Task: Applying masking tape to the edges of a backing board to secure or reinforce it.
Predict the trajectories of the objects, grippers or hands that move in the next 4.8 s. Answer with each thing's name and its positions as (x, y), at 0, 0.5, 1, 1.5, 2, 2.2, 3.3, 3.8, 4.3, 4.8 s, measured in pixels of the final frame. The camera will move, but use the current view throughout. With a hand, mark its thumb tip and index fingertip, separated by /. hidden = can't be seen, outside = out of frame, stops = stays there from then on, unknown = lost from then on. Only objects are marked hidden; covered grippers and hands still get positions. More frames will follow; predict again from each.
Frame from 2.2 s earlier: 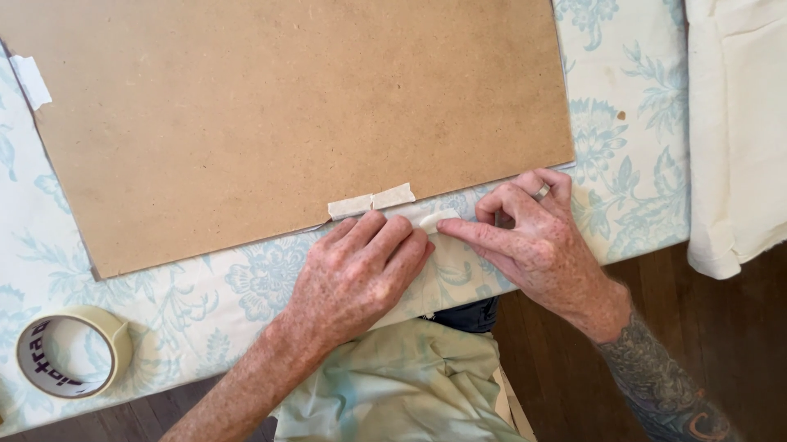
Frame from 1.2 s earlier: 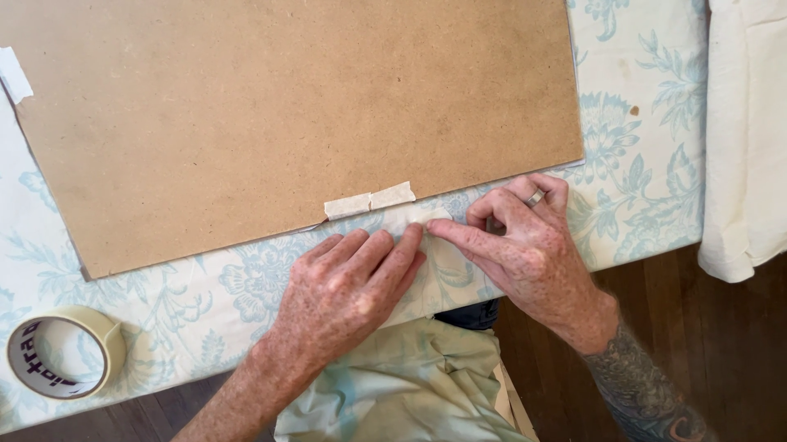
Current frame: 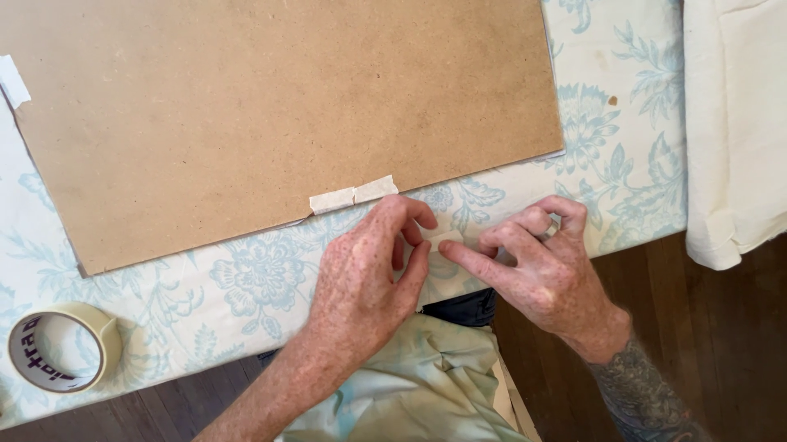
short strip of masking tape: (445, 241) (417, 239) (406, 226) (391, 217) (393, 209) (407, 204) (415, 205) (396, 218) (434, 275) (409, 303)
left hand: (419, 250)/(428, 230) (371, 253)/(386, 232) (398, 243)/(390, 232) (386, 232)/(378, 225) (387, 225)/(379, 218) (400, 222)/(391, 211) (392, 233)/(408, 216) (402, 237)/(389, 232) (435, 281)/(430, 280) (401, 298)/(403, 295)
right hand: (464, 240)/(442, 244) (442, 234)/(421, 241) (441, 241)/(428, 227) (426, 217)/(402, 214) (429, 212)/(404, 205) (439, 208)/(416, 200) (452, 214)/(429, 205) (423, 222)/(413, 218) (456, 277)/(439, 281) (444, 295)/(420, 300)

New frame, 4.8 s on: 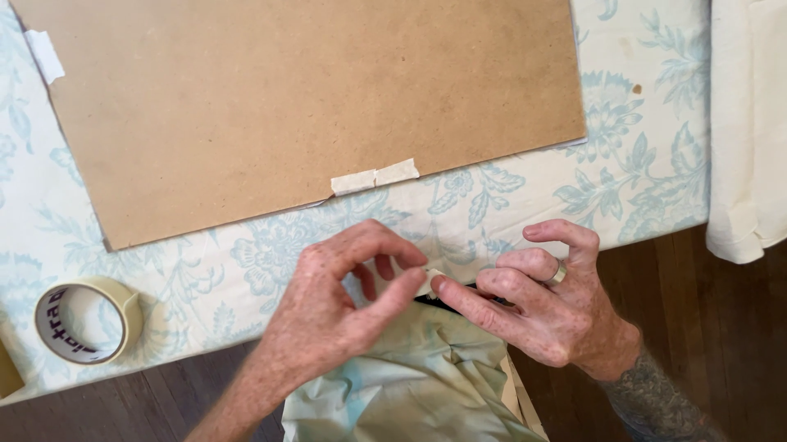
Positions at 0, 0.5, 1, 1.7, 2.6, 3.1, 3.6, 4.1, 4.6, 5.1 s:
short strip of masking tape: (429, 281) (422, 291) (420, 312) (425, 318) (426, 323) (429, 251) (426, 203) (411, 196) (431, 186) (407, 189)
left hand: (422, 275)/(423, 273) (396, 263)/(399, 272) (394, 290)/(401, 304) (394, 299)/(396, 299) (418, 304)/(401, 315) (422, 259)/(414, 250) (425, 218)/(417, 207) (391, 217)/(402, 202) (402, 207)/(418, 189) (384, 206)/(395, 196)
right hand: (464, 275)/(440, 279) (476, 280)/(437, 286) (471, 302)/(437, 305) (459, 322)/(440, 324) (467, 328)/(443, 327) (443, 259)/(450, 255) (444, 206)/(436, 201) (436, 205)/(425, 197) (457, 192)/(442, 182) (438, 193)/(421, 189)

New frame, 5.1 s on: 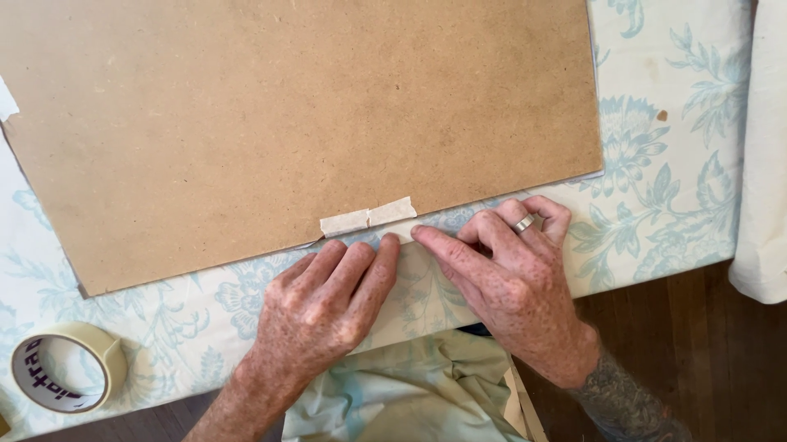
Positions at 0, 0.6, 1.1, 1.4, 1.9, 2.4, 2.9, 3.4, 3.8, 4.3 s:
short strip of masking tape: (401, 231) (435, 222) (439, 221) (442, 220) (443, 220) (443, 219) (443, 218) (444, 219) stops
left hand: (375, 252)/(388, 239) (399, 246)/(418, 225) (401, 250)/(424, 223) (399, 250)/(425, 223) (401, 250)/(426, 222) (402, 251)/(428, 222) (418, 246)/(428, 221) (416, 243)/(429, 218) (417, 251)/(429, 220) (414, 258)/(426, 221)
right hand: (435, 233)/(416, 230) (468, 225)/(445, 217) (469, 225)/(452, 216) (472, 223)/(454, 216) (473, 225)/(454, 214) (473, 224)/(456, 215) (472, 224)/(455, 215) (470, 224)/(457, 216) (467, 225)/(457, 217) (482, 244)/(480, 210)

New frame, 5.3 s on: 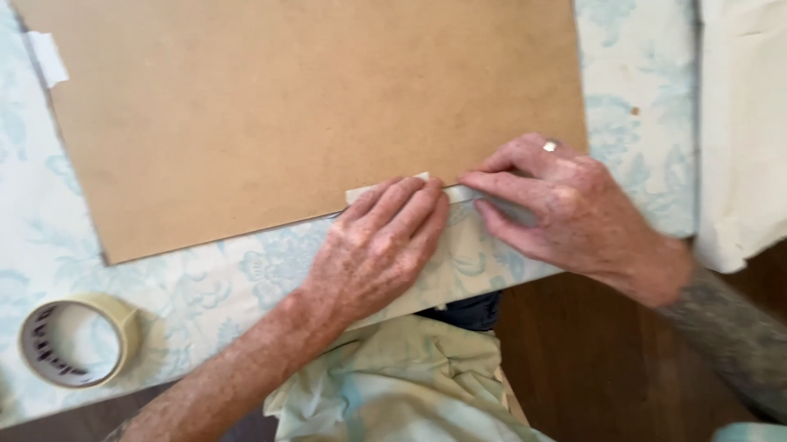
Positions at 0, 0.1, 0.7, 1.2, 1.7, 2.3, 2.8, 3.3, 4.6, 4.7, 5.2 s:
left hand: (428, 213)/(442, 194) (428, 209)/(439, 195) (433, 199)/(441, 195) (439, 200)/(443, 193) (435, 195)/(447, 191) (429, 195)/(437, 191) (429, 197)/(437, 191) (431, 196)/(437, 192) (441, 183)/(429, 183) (448, 174)/(425, 180) (433, 174)/(426, 179)
right hand: (476, 199)/(461, 177) (475, 214)/(470, 175) (470, 191)/(466, 188) (479, 193)/(470, 188) (471, 189)/(473, 186) (465, 187)/(475, 179) (469, 185)/(469, 182) (466, 183)/(472, 183) (463, 175)/(474, 169) (461, 175)/(476, 169) (454, 184)/(474, 174)

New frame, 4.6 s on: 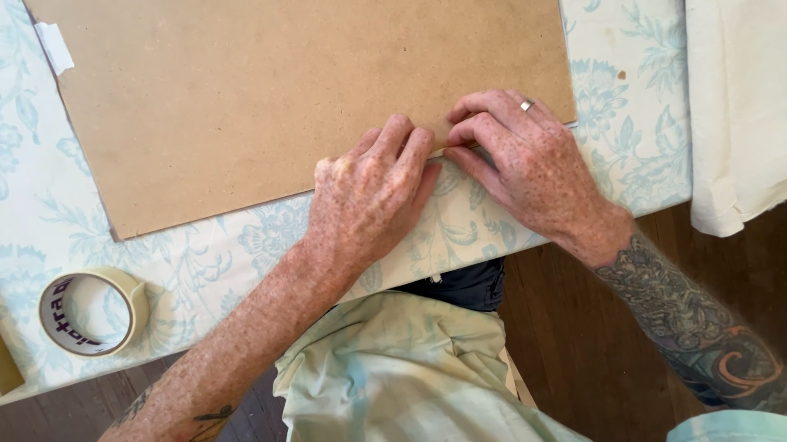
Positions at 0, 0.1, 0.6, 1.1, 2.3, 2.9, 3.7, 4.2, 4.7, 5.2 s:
short strip of masking tape: (438, 152) (437, 152) (446, 152) (441, 151) (428, 153) (430, 154) (433, 156) (418, 153) stops
left hand: (428, 157)/(414, 155) (434, 148)/(411, 154) (419, 148)/(411, 152) (384, 162)/(406, 150) (409, 136)/(404, 149) (412, 142)/(403, 151) (404, 168)/(393, 154) (403, 161)/(383, 127) (387, 133)/(392, 122) (378, 198)/(371, 159)
right hand: (447, 146)/(457, 140) (444, 146)/(459, 140) (439, 156)/(457, 145) (442, 145)/(445, 129) (435, 153)/(458, 144) (431, 148)/(454, 137) (446, 152)/(459, 120) (425, 156)/(471, 131) (440, 150)/(457, 127) (421, 143)/(427, 129)

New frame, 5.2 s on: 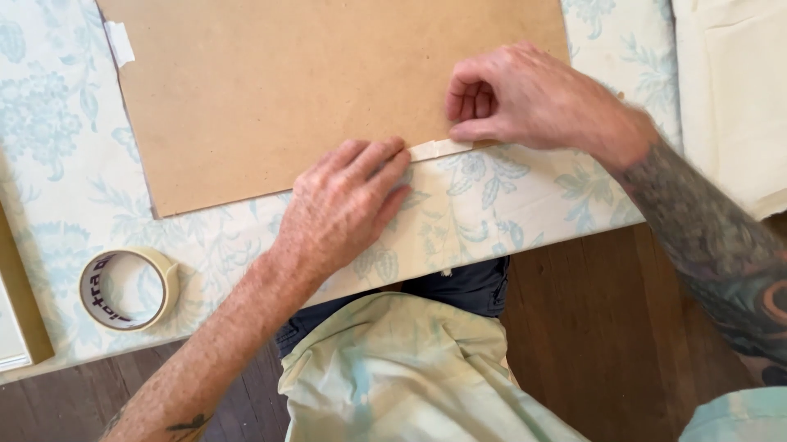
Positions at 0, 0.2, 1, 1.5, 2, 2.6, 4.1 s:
roll of masking tape: (128, 289) (128, 289) (128, 289) (128, 289) (131, 285) (143, 300) (166, 342)
left hand: (409, 188)/(406, 151) (403, 186)/(396, 147) (400, 182)/(397, 151) (332, 203)/(324, 146) (192, 312)/(160, 281) (197, 321)/(194, 294) (222, 309)/(227, 312)
right hand: (451, 140)/(457, 127) (455, 172)/(447, 156) (418, 171)/(414, 159) (418, 186)/(410, 174) (259, 284)/(244, 262) (201, 290)/(181, 262) (224, 309)/(213, 291)

